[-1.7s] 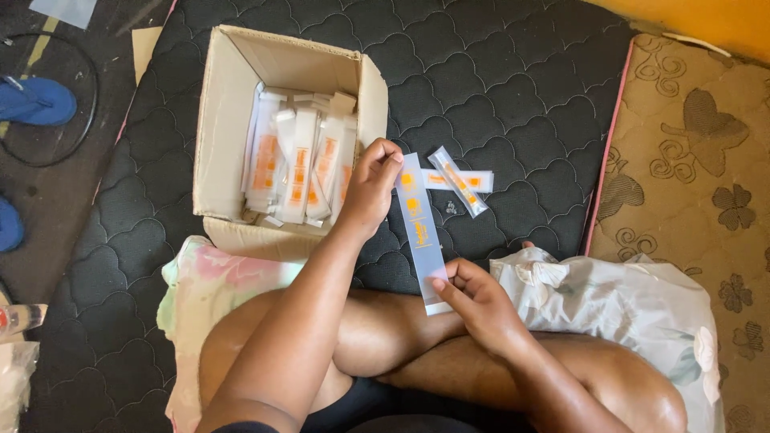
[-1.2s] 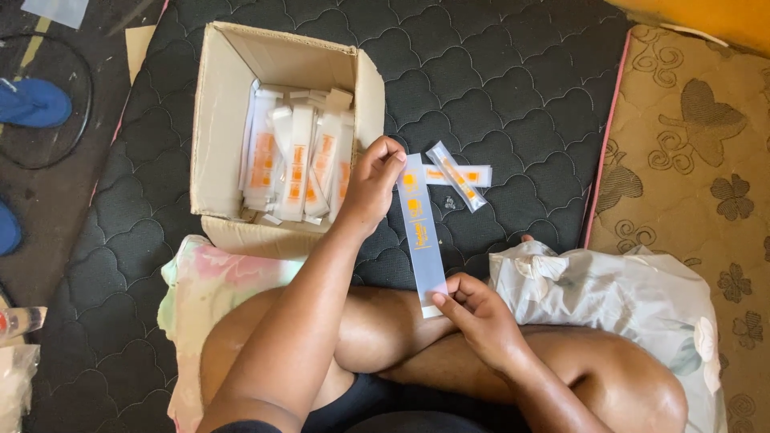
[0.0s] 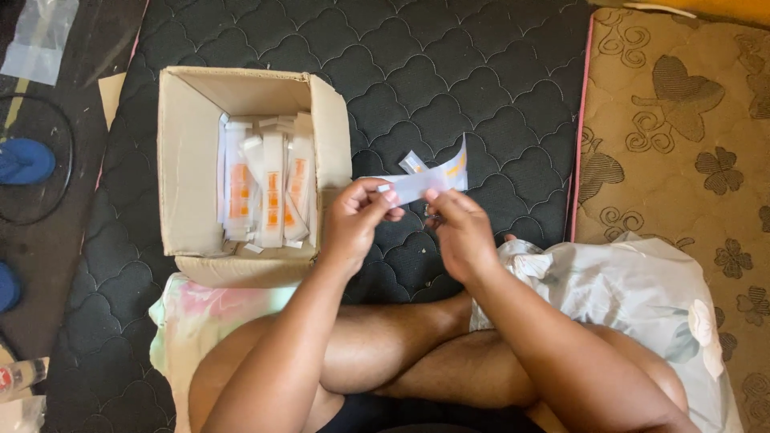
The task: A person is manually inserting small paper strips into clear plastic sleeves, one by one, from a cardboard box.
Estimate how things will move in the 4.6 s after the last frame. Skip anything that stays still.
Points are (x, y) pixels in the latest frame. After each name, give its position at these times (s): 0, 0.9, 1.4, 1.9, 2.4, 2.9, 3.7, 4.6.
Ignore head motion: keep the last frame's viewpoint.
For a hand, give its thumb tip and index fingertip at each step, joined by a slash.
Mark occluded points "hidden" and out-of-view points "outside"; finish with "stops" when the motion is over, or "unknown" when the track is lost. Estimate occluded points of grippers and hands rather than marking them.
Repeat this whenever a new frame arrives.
clear plastic sleeve with orange print: (428, 182) (432, 162) (418, 181) stops
short narrow plastic packet with orange print: (423, 176) (423, 176) (423, 176) (423, 176) (468, 162) (421, 183) stops
left hand: (394, 193)/(392, 186) (367, 178)/(366, 163) (414, 236)/(401, 195) (406, 237)/(391, 198) unknown
right hand: (432, 194)/(430, 196) (488, 162)/(500, 155) (462, 192)/(472, 189) (452, 190)/(467, 182) (481, 193)/(492, 167) (432, 208)/(435, 192) (259, 205)/(281, 194) (380, 193)/(379, 180)

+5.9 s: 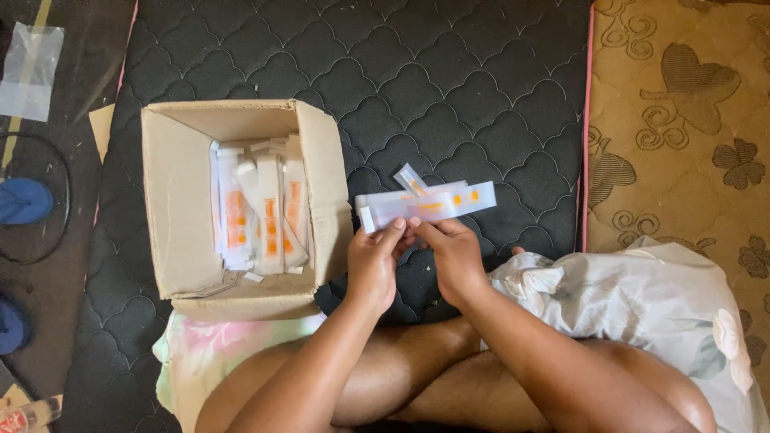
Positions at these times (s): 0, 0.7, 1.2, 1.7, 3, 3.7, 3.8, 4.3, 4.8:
clear plastic sleeve with orange print: (427, 206) (407, 190) (404, 188) (382, 198) (365, 226) (411, 217) (429, 205) (440, 195) (435, 181)
left hand: (405, 219)/(399, 216) (375, 205)/(369, 204) (370, 202)/(365, 202) (369, 195)/(372, 195) (349, 182)/(355, 198) (364, 188)/(387, 189) (386, 195)/(396, 212) (393, 208)/(398, 217) (362, 197)/(365, 209)
right hand: (409, 216)/(413, 229) (467, 187)/(467, 181) (474, 187)/(474, 177) (454, 195)/(465, 176) (377, 299)/(380, 298) (390, 255)/(394, 263) (413, 223)/(413, 236) (428, 206)/(428, 219) (478, 183)/(471, 191)

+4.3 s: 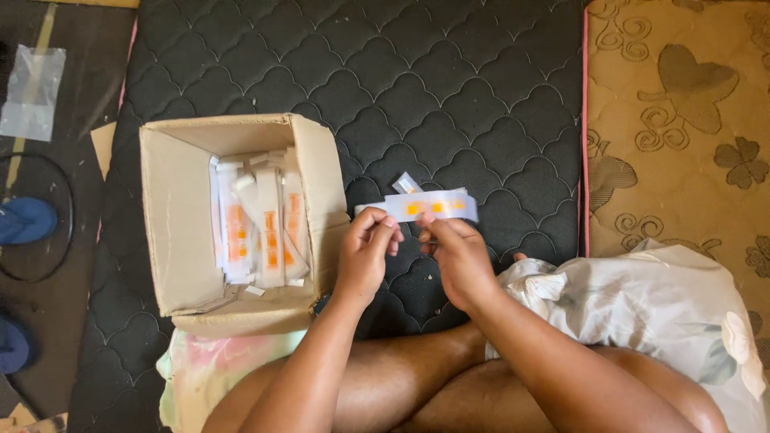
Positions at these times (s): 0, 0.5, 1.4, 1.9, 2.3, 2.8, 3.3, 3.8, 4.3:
clear plastic sleeve with orange print: (438, 204) (432, 191) (425, 193) (413, 241) (404, 252) (377, 272) (378, 275) (450, 214) (431, 202)
left hand: (391, 219)/(397, 228) (359, 209)/(363, 221) (349, 205)/(350, 202) (407, 226)/(409, 234) (399, 221)/(400, 227) (357, 200)/(356, 206) (357, 202)/(354, 210) (393, 221)/(402, 215) (380, 214)/(380, 209)
right hand: (426, 216)/(426, 229) (476, 191)/(469, 200) (473, 194)/(467, 204) (421, 227)/(415, 228) (415, 233)/(412, 243) (378, 297)/(378, 300) (391, 323)/(393, 324) (425, 222)/(422, 231) (432, 211)/(434, 216)

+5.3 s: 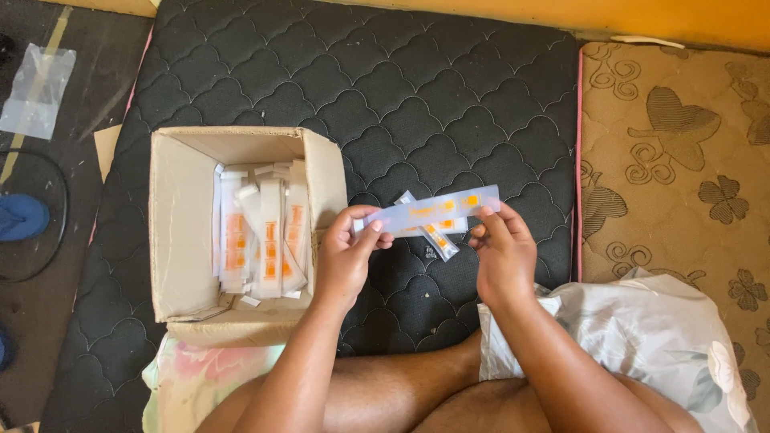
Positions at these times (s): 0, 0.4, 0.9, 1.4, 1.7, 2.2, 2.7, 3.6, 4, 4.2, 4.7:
clear plastic sleeve with orange print: (427, 212) (435, 239) (444, 232) (430, 217) (420, 211) (413, 213) (411, 250) (366, 261) (372, 259) (411, 233) (457, 237)
left hand: (379, 223)/(381, 212) (400, 253)/(415, 244) (406, 241)/(405, 239) (378, 228)/(375, 225) (370, 225)/(367, 223) (361, 219)/(361, 217) (412, 238)/(411, 243) (347, 208)/(349, 217) (360, 208)/(363, 208) (356, 208)/(365, 194) (414, 242)/(418, 247)
right hand: (487, 210)/(488, 205) (423, 237)/(423, 247) (422, 238)/(424, 243) (449, 224)/(453, 226) (486, 214)/(488, 214) (478, 220)/(479, 210) (419, 242)/(419, 242) (393, 330)/(391, 324) (389, 324)/(387, 327) (393, 284)/(389, 285) (422, 244)/(425, 258)

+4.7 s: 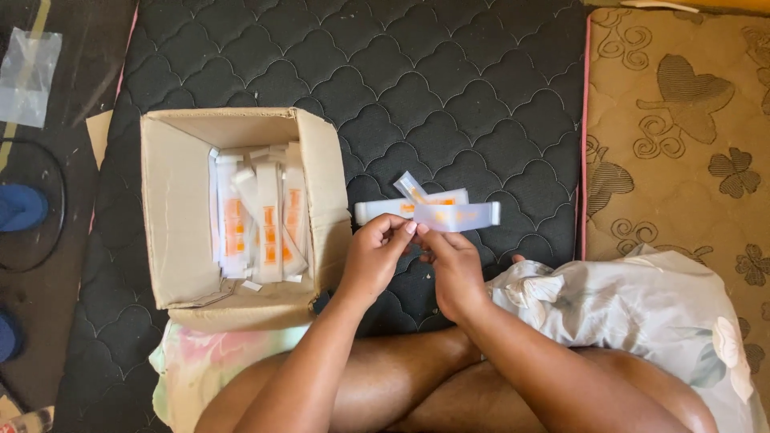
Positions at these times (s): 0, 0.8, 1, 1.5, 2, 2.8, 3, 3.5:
clear plastic sleeve with orange print: (457, 218) (435, 188) (435, 188) (431, 189) (411, 234) (378, 260) (365, 264) (364, 270)
left hand: (413, 225)/(417, 230) (361, 207)/(365, 210) (359, 207)/(363, 211) (356, 206)/(353, 208) (402, 229)/(402, 216) (361, 202)/(366, 210) (343, 194)/(349, 204) (344, 192)/(351, 199)
right hand: (421, 226)/(425, 240) (487, 194)/(486, 195) (493, 191)/(495, 195) (486, 194)/(489, 198) (421, 227)/(418, 220) (388, 262)/(389, 267) (382, 296)/(384, 296) (375, 324)/(380, 331)

